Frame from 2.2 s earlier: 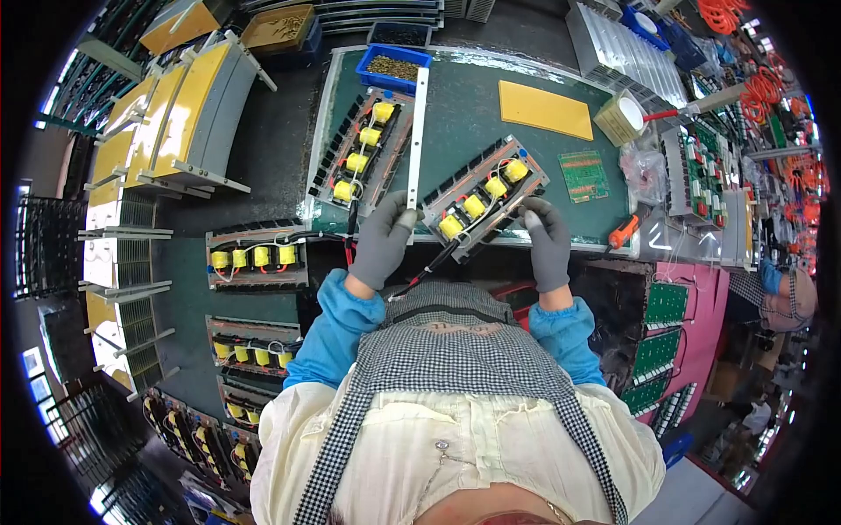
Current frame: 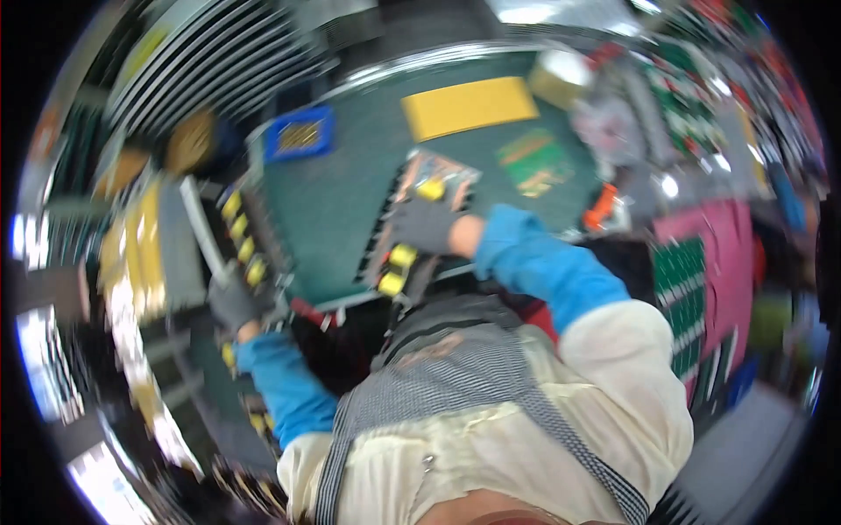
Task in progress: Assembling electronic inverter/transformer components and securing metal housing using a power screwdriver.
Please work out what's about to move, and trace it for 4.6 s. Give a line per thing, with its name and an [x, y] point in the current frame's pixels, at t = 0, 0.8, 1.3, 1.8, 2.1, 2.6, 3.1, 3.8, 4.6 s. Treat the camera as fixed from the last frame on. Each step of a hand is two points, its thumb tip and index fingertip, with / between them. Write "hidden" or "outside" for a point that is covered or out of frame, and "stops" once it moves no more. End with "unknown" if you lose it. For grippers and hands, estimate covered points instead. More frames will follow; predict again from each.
narrow metal bar with holes: [205, 236] [218, 223] [125, 152] [115, 152] [117, 154] [113, 151] [122, 154] [129, 158] [85, 170]
circuit board with four yellow transformers: [418, 226] [319, 243] stops
aluminium heat sink housing: [107, 188] [107, 188] [107, 188] [108, 184] [113, 177] [103, 182] [112, 180] [115, 181] [71, 209]
left hand: [239, 272]/[231, 276] [239, 290]/[222, 282] [97, 255]/[95, 250] [88, 206]/[93, 211] [91, 195]/[93, 204] [83, 204]/[85, 212] [84, 202]/[91, 208] [93, 199]/[100, 212] [52, 255]/[59, 247]
right hand: [405, 241]/[398, 238] [264, 271]/[225, 244] [143, 181]/[145, 178] [109, 167]/[128, 160] [105, 173]/[128, 161] [109, 172]/[117, 166] [99, 162]/[117, 158] [107, 156]/[119, 159] [68, 202]/[84, 164]

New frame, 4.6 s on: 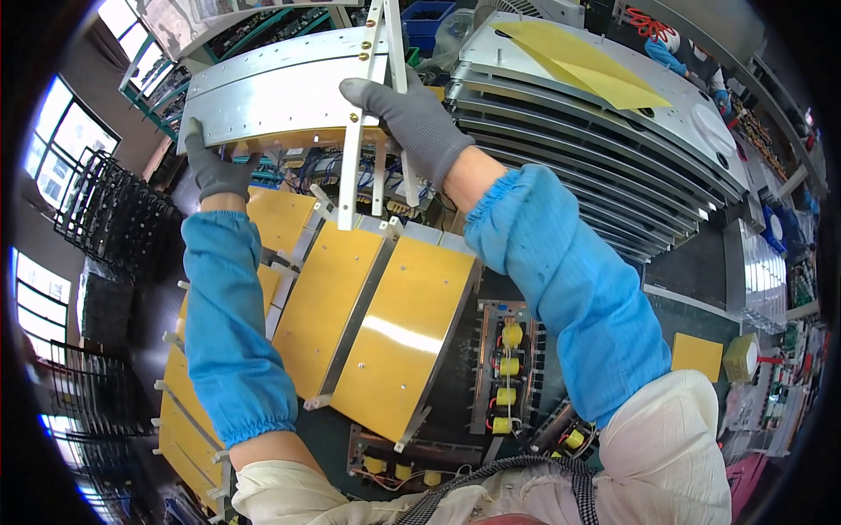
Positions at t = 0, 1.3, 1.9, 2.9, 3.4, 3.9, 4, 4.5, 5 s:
narrow metal bar with holes: [399, 85] [685, 464] [689, 444] [741, 401] [686, 358] [683, 373] [689, 376] [697, 383] [693, 415]
aluminium heat sink housing: [289, 94] [660, 450] [646, 449] [658, 436] stops
thin yellow insulation sheet: hidden hidden hidden [490, 265] [404, 103] [376, 94] [391, 88] [348, 46] [339, 311]
left hand: [195, 117]/[214, 117] [635, 497]/[618, 470] [611, 494]/[593, 480] [585, 489]/[589, 446] [393, 100]/[383, 96] [412, 110]/[399, 101] [406, 126]/[395, 118] [328, 63]/[323, 60] [332, 322]/[315, 312]
right hand: [338, 93]/[383, 67] [692, 458]/[677, 457] [695, 447]/[681, 436] [726, 412]/[731, 400] [682, 374]/[685, 365] [677, 374]/[677, 369] [683, 375]/[682, 372] [691, 378]/[693, 370] [682, 440]/[695, 422]

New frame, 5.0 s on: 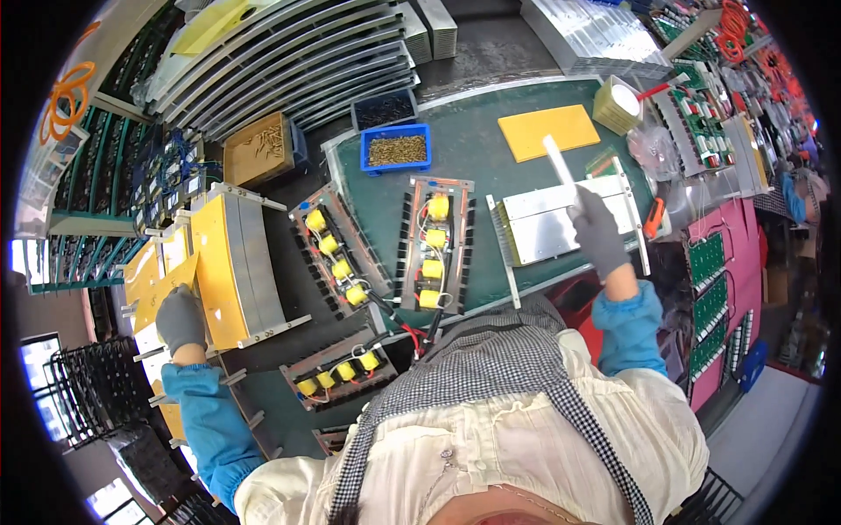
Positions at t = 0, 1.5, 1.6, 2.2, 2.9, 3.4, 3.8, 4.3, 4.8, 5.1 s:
narrow metal bar with holes: [565, 181] [561, 223] [561, 223] [561, 223] [561, 223] [561, 223] [561, 223] [550, 223] [555, 229] [565, 225]
thin yellow insulation sheet: [173, 282] hidden hidden hidden [179, 299] stops
orange and black power screwdriver: [654, 217] [654, 217] [654, 217] [642, 220] [753, 229] [698, 243] [693, 212] [722, 146] [729, 126] [720, 114]
brass screw: hidden hidden hidden hidden [567, 261] [542, 273] [556, 264] [592, 177] [595, 152] [594, 143]
left hand: [193, 296]/[183, 297] [242, 152]/[245, 145] [271, 133]/[270, 131] [426, 163]/[413, 162] [594, 271]/[595, 257] [574, 302]/[569, 286] [585, 290]/[577, 273] [580, 253]/[580, 262] [540, 224]/[552, 211] [552, 250]/[542, 243]
right hand: [572, 213]/[577, 187] [661, 245]/[666, 241] [678, 255]/[684, 250] [652, 209]/[649, 197] [768, 230]/[751, 190] [695, 263]/[690, 192] [699, 212]/[687, 166] [756, 144]/[737, 102] [764, 130]/[744, 90] [757, 116]/[733, 86]

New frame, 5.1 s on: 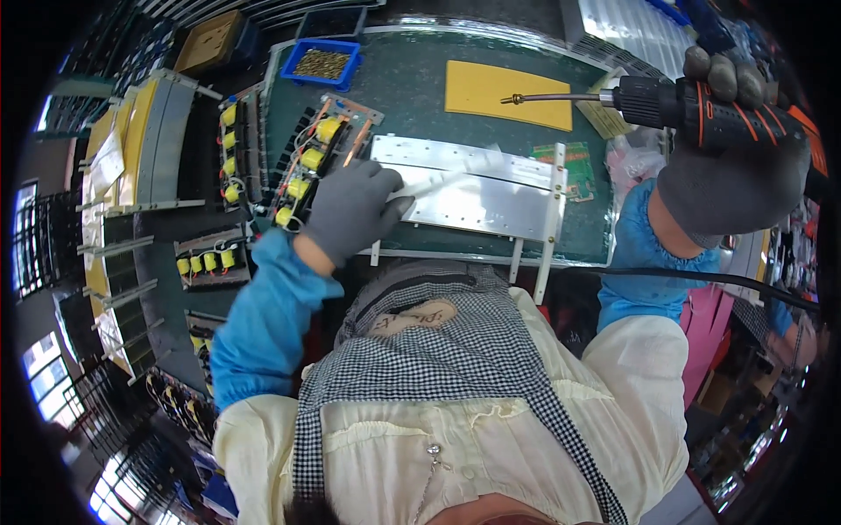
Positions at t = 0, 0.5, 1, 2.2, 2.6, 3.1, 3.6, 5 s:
narrow metal bar with holes: [423, 186] [372, 170] [368, 172] [352, 179] [325, 198] [325, 198] [357, 196] [362, 198]
orange and black power screwdriver: [729, 121] [544, 4] [504, 15] [412, 0] [515, 4] [504, 30] [521, 31] [503, 33]
brass screw: [511, 100] [386, 121] [378, 132] stops
left hand: [408, 213]/[396, 199] [382, 185]/[363, 180] [381, 198]/[366, 182] [380, 197]/[369, 189] [331, 188]/[344, 163] [334, 187]/[357, 168] [374, 180]/[357, 157] [331, 183]/[360, 173]
right hand: [798, 169]/[770, 94] [434, 15]/outside [399, 32]/[394, 15] [299, 76]/[316, 51] outside [419, 23]/outside [413, 32]/outside [409, 35]/outside

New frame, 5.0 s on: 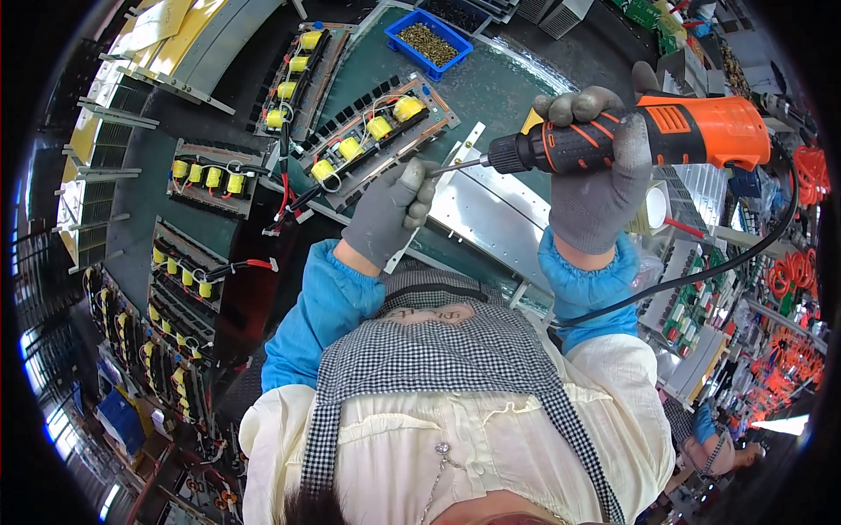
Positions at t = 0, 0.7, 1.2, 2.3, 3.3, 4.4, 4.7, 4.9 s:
narrow metal bar with holes: [432, 194] [434, 196] [434, 197] [419, 217] [420, 218] [433, 171] stops
orange and black power screwdriver: [633, 136] [631, 135] [575, 97] [585, 120] [525, 122] [694, 257] [694, 253] [697, 250]
left hand: [415, 166]/[437, 169] [438, 207]/[421, 166] [444, 202]/[439, 172] [406, 204]/[414, 188] [431, 225]/[421, 199] [457, 163]/[439, 162] [455, 160]/[437, 160] [451, 172]/[436, 151]
right hand: [634, 134]/[642, 71] [588, 122]/[622, 75] [489, 128]/[498, 106] [576, 101]/[573, 63] [430, 193]/[461, 85] [710, 258]/[701, 235] [704, 254]/[708, 230] [707, 248]/[714, 219]

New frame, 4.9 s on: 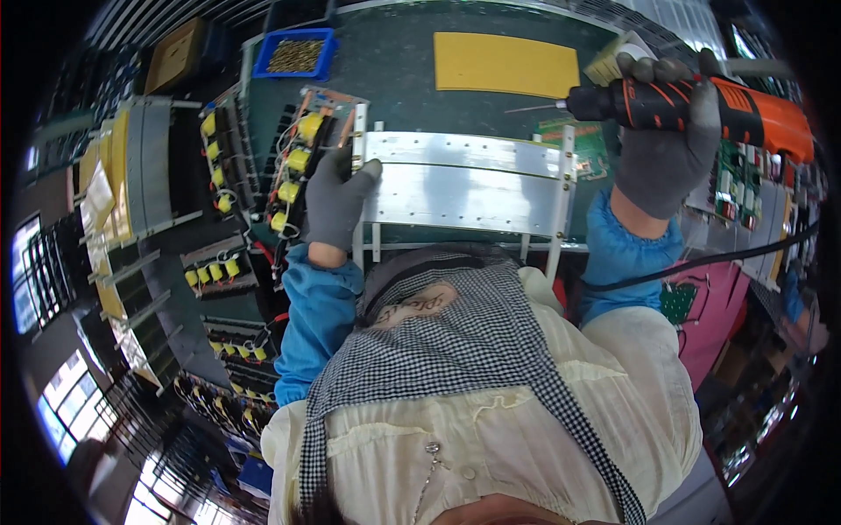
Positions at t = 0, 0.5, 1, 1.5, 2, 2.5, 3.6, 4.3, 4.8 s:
aluminium heat sink housing: [463, 184] [461, 183] [466, 184] [461, 182] [462, 180] [459, 180] [436, 183] stops
orange and black power screwdriver: [696, 110] [710, 124] [622, 184] [608, 177] [609, 183] [749, 203] [321, 66] [287, 59] [326, 60]
left hand: [370, 164]/[353, 150] [370, 175]/[361, 159] [362, 180]/[353, 162] [365, 179]/[354, 162] [367, 164]/[357, 163] [369, 159]/[357, 159] [379, 161]/[369, 163] stops
right hand: [708, 103]/[699, 53] [731, 120]/[723, 74] [604, 198]/[609, 165] [584, 210]/[587, 170] [589, 206]/[590, 168] [748, 233]/[722, 144] [279, 150]/[256, 74] [266, 137]/[247, 70] [282, 146]/[268, 33]

